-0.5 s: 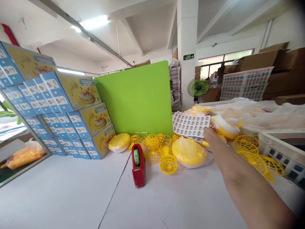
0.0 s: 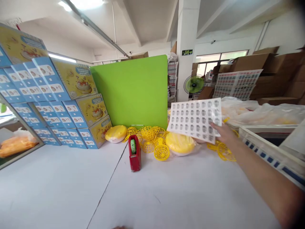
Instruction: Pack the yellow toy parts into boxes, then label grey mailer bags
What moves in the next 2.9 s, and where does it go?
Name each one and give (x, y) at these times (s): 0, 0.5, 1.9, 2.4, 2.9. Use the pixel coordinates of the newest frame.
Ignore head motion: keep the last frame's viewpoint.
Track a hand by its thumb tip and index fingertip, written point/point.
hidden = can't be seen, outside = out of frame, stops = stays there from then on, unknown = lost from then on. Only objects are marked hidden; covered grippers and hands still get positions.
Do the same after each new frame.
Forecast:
stack of barcode label sheets: (195, 120) (219, 179) (238, 215) (250, 227) outside
right hand: (208, 125)/(208, 122) (244, 194)/(243, 184) (252, 190)/(240, 180) outside/(231, 214) outside

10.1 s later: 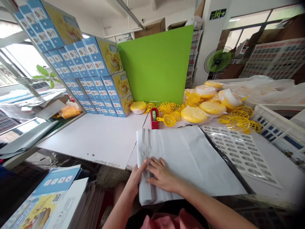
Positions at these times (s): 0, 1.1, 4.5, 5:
stack of grey mailer bags: (186, 162) (184, 163) (190, 159) (170, 161)
left hand: (147, 160)/(149, 160) (142, 162)/(139, 164) (143, 159)/(143, 156) (146, 142)/(145, 143)
right hand: (146, 180)/(143, 164) (145, 162)/(143, 164) unknown

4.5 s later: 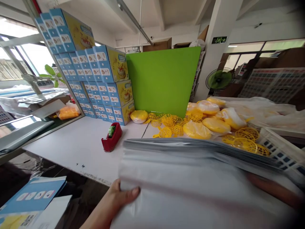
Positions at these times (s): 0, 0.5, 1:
stack of grey mailer bags: (195, 188) (170, 184) (166, 188)
left hand: (139, 181)/(140, 175) (144, 158)/(143, 158) (142, 158)/(137, 148)

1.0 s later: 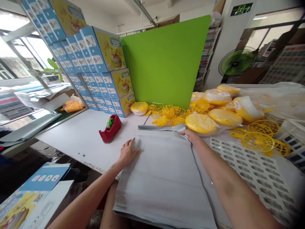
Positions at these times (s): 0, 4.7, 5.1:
stack of grey mailer bags: (162, 178) (166, 174) (168, 172)
left hand: (138, 149)/(134, 139) (170, 142)/(170, 139) (169, 143)/(172, 137)

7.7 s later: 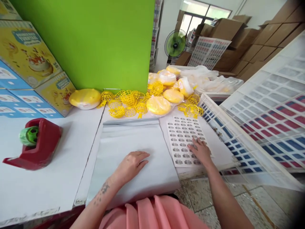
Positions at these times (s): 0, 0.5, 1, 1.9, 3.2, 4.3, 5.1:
single barcode label sheet: hidden (188, 144) (172, 161) (144, 169) (137, 190) (131, 186) (128, 184)
left hand: (147, 161)/(150, 155) (144, 158)/(147, 150) (123, 145)/(137, 134) (126, 145)/(129, 132) (119, 167)/(120, 169) (127, 155)/(126, 160) (125, 151)/(125, 156)
right hand: (189, 145)/(191, 140) (203, 140)/(201, 139) (190, 148)/(189, 146) (160, 141)/(159, 138) (153, 157)/(151, 164) (148, 148)/(148, 147) (145, 148)/(137, 146)

